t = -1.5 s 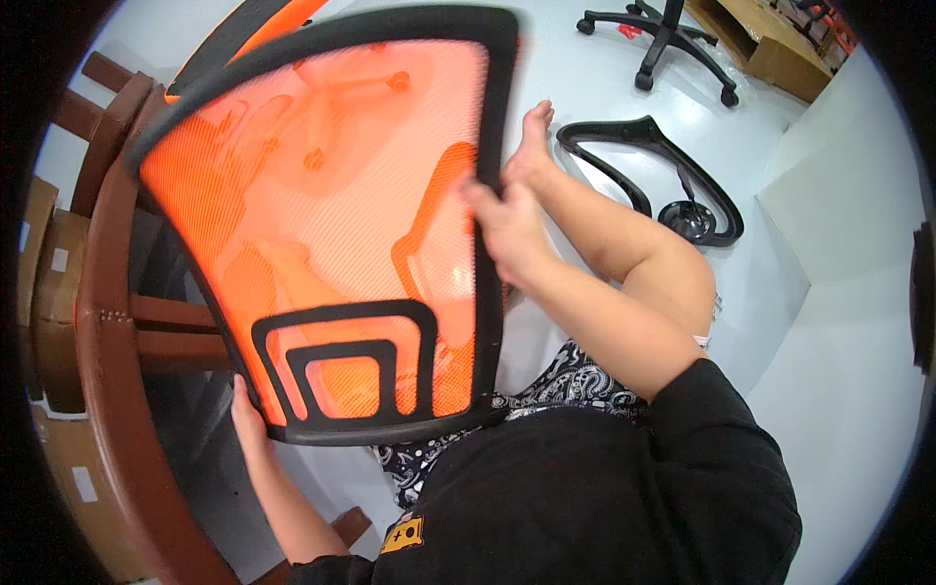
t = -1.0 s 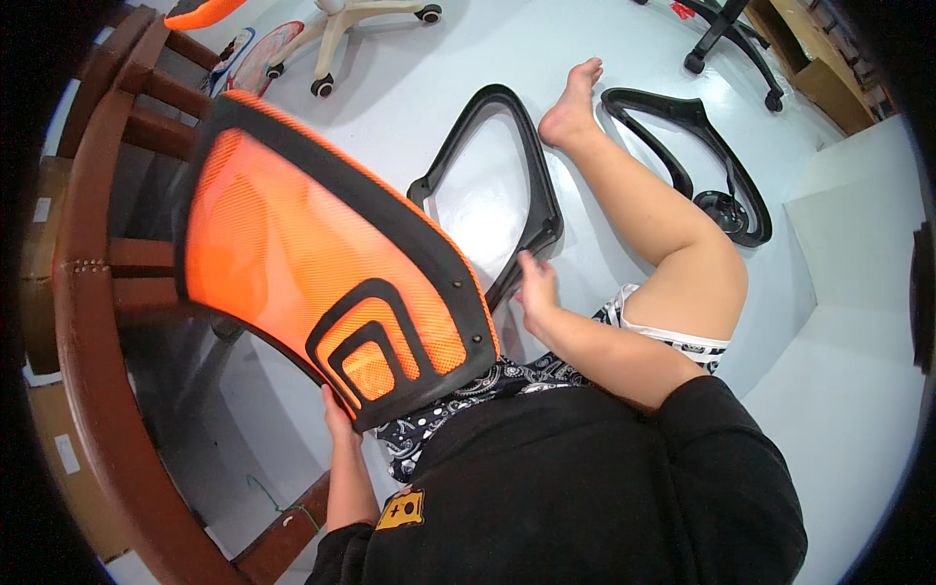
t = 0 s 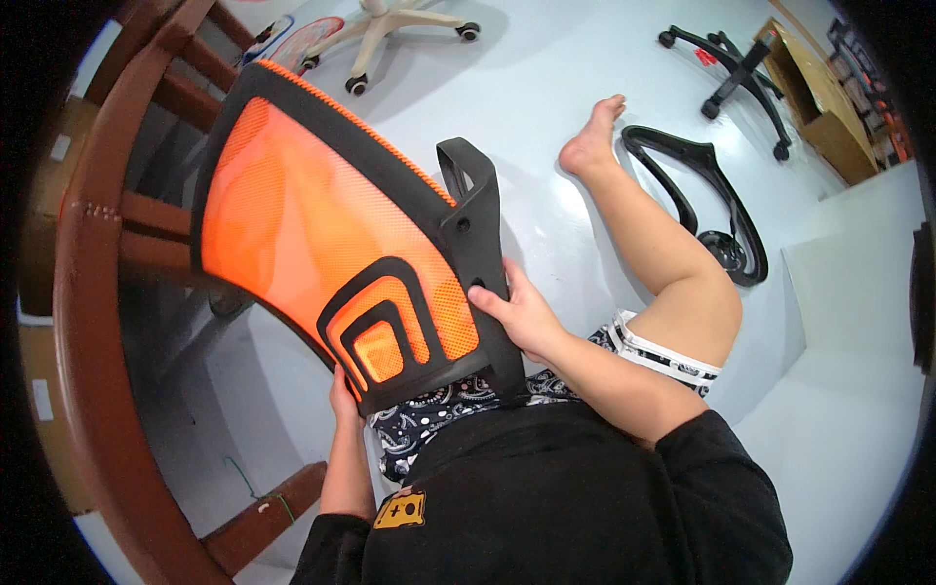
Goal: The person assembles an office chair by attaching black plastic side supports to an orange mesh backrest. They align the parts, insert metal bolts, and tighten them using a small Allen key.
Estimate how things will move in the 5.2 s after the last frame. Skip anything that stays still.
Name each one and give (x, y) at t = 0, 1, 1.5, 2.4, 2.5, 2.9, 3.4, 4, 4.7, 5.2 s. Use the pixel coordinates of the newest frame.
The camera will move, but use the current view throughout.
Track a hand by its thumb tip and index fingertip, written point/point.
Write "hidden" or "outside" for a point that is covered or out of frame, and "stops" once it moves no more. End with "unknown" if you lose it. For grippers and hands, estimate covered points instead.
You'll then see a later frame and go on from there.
orange mesh backrest: (329, 249) (399, 251) (435, 277) (400, 307) (399, 308) (411, 312) (400, 314) (402, 328) (413, 311) (385, 180)
black plastic side support: (480, 256) (528, 272) (540, 275) (524, 300) (520, 306) (529, 307) (531, 308) (531, 309) (546, 299) (560, 305)
handful of metal bolts: hidden (734, 346) hidden hidden hidden (818, 297) (555, 319) hidden hidden hidden
left hand: (336, 367)/(352, 361) (486, 316)/(462, 267) (494, 327)/(474, 272) (522, 327)/(489, 272) (526, 327)/(491, 272) (525, 327)/(496, 271) (538, 335)/(516, 282) (420, 390)/(381, 382) (404, 404)/(398, 372) (377, 343)/(375, 302)
right hand: (470, 291)/(478, 266) (467, 311)/(482, 292) (714, 312)/(721, 308) (716, 374)/(721, 370) (733, 357)/(734, 354) (825, 301)/(832, 279) (550, 263)/(538, 271) (532, 275)/(520, 263) (531, 267)/(520, 256) (569, 242)/(547, 242)

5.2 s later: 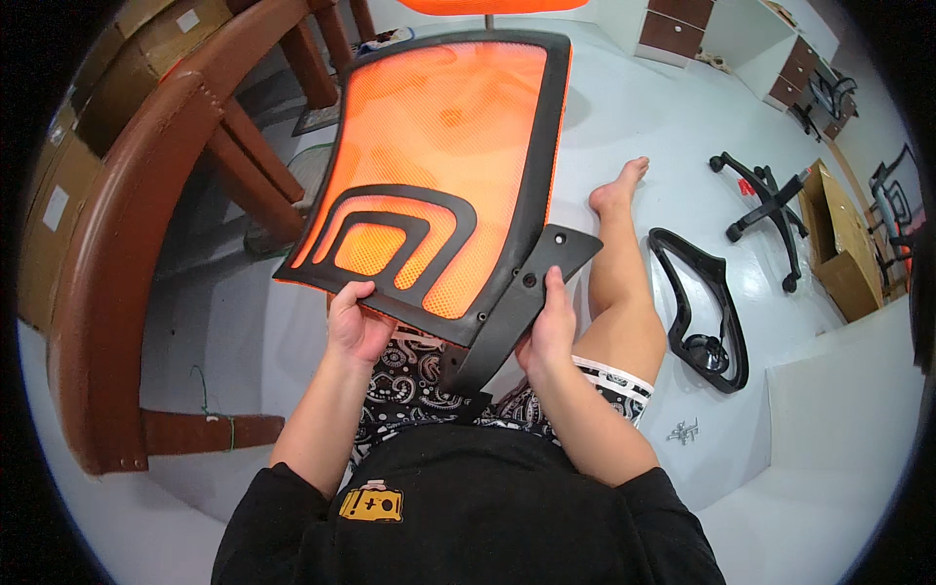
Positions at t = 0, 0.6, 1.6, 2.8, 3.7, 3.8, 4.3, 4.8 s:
orange mesh backrest: (431, 168) (489, 162) (523, 262) (563, 274) (476, 231) (462, 227) (450, 226) (420, 271)
black plastic side support: (524, 307) (514, 352) (481, 424) (462, 429) (442, 414) (450, 406) (453, 378) (463, 376)
handful of metal bolts: hidden (517, 384) hidden (583, 413) (580, 358) (578, 360) (567, 372) (557, 382)
left hand: (364, 282)/(379, 257) (387, 288)/(409, 244) (360, 328)/(395, 295) (396, 305)/(405, 249) (328, 306)/(356, 274) (325, 315)/(350, 283) (332, 314)/(354, 293) (348, 300)/(356, 273)
right hand: (552, 268)/(535, 269) (524, 347)/(508, 350) (562, 424)/(579, 363) (549, 425)/(560, 388) (539, 377)/(535, 335) (544, 350)/(537, 320) (529, 320)/(525, 313) (523, 395)/(518, 377)

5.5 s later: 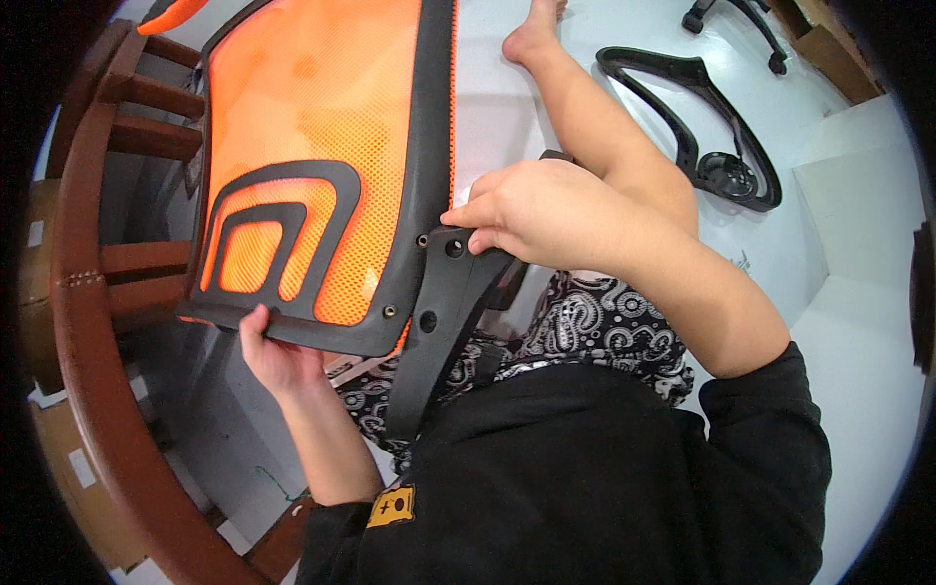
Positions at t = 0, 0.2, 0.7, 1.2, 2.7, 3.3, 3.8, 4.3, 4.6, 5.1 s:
orange mesh backrest: (314, 161) (289, 201) (282, 244) (275, 300) (275, 300) (270, 324) (264, 314) (264, 298) (250, 300) (261, 262)
black plastic side support: (461, 300) (474, 290) (464, 285) (423, 278) (483, 239) (434, 254) (443, 234) (436, 241) (412, 234) (430, 202)
left hand: (256, 311)/(255, 270) (272, 366)/(267, 322) (322, 391)/(311, 354) (463, 497)/(482, 444) (463, 365)/(467, 327) (358, 179)/(329, 190) (369, 153)/(367, 179) (364, 197)/(345, 162) (333, 201)/(318, 173) (364, 151)/(349, 142)
right hand: (481, 247)/(459, 225) (496, 248)/(539, 230) (419, 315)/(417, 290) (421, 261)/(416, 266) (515, 255)/(465, 230) (449, 270)/(436, 234) (464, 266)/(440, 211) (466, 277)/(443, 222) (452, 276)/(431, 213) (466, 234)/(441, 185)

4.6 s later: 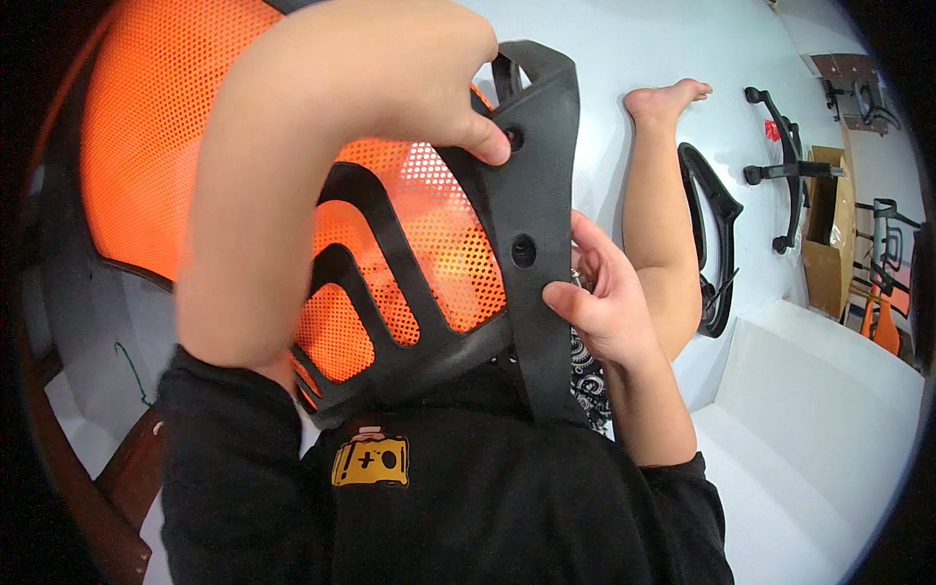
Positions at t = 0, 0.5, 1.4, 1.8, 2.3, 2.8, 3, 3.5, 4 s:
orange mesh backrest: (285, 183) (325, 129) (354, 144) (359, 157) (358, 139) (346, 144) (342, 147) (349, 158) (353, 162)
black plastic side support: (537, 234) (555, 207) (554, 239) (554, 244) (551, 240) (548, 241) stops
left hand: (519, 150)/(463, 75) (542, 108)/(503, 69) (509, 178)/(514, 108) (505, 173)/(502, 99) (496, 181)/(512, 98) (459, 185)/(495, 99) (455, 181)/(490, 97) (472, 179)/(490, 95) (478, 190)/(492, 96)
right hand: (539, 295)/(531, 208) (572, 265)/(548, 185) (565, 318)/(554, 236) (566, 309)/(565, 235) (563, 316)/(561, 251) (558, 318)/(559, 256) (557, 320)/(559, 257) (558, 310)/(558, 249) (536, 325)/(566, 242)

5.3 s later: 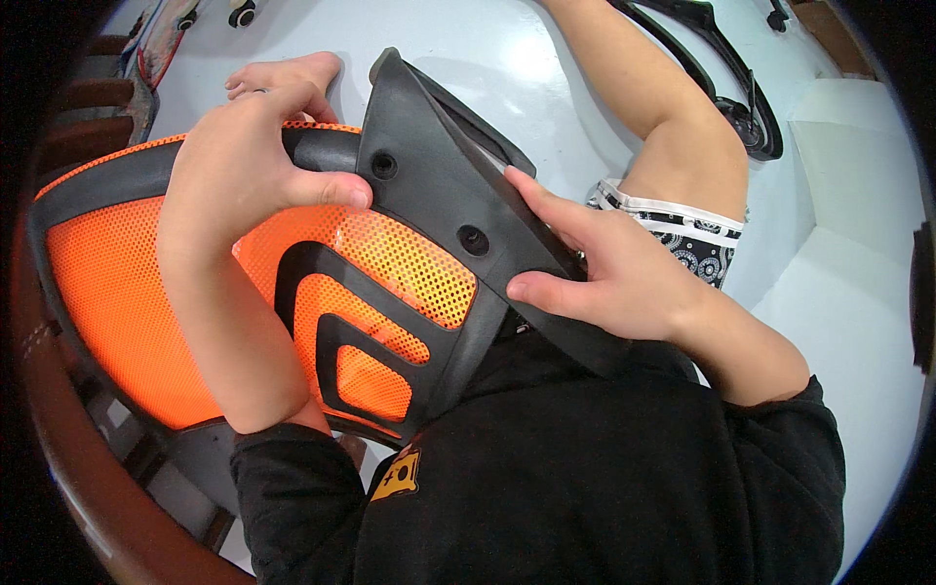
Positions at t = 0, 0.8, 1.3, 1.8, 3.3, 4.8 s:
black plastic side support: (483, 212) (478, 214) (486, 215) (493, 219) (508, 221) (512, 227)
left hand: (364, 212)/(313, 114) (364, 210)/(313, 111) (365, 215)/(311, 116) (373, 228)/(325, 116) (372, 168)/(318, 112) (376, 206)/(329, 116)
right hand: (515, 294)/(515, 176) (513, 294)/(507, 180) (529, 298)/(519, 188) (540, 308)/(527, 188) (552, 295)/(534, 196) (556, 303)/(540, 211)

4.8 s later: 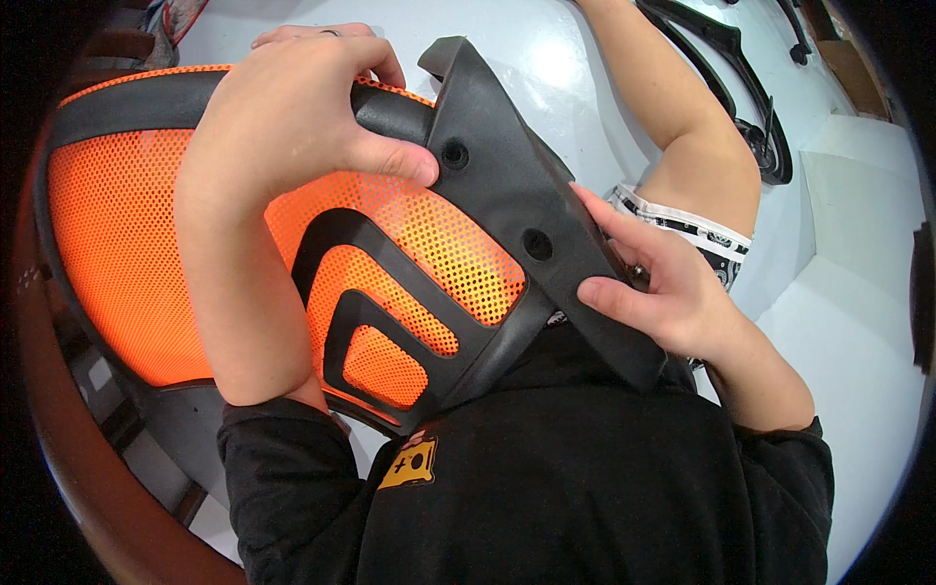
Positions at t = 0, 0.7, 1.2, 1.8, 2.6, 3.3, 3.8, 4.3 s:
orange mesh backrest: (281, 246) (291, 241) (272, 246) (217, 298) (212, 332) (246, 270) (269, 291) (278, 285)
black plastic side support: (537, 216) (541, 208) (556, 140) (612, 8) (563, 41) outside stops
left hand: (416, 178)/(375, 81) (409, 156)/(377, 70) (380, 68)/(322, 21) outside (225, 48)/(165, 72) (244, 129)/(213, 142) (252, 158)/(235, 154) (259, 411)/(228, 428)
right hand: (585, 293)/(572, 203) (574, 267)/(557, 190) (542, 151)/(539, 126) outside (560, 1)/outside (439, 36)/(444, 32) (749, 110)/(757, 109) (723, 100)/(736, 101)

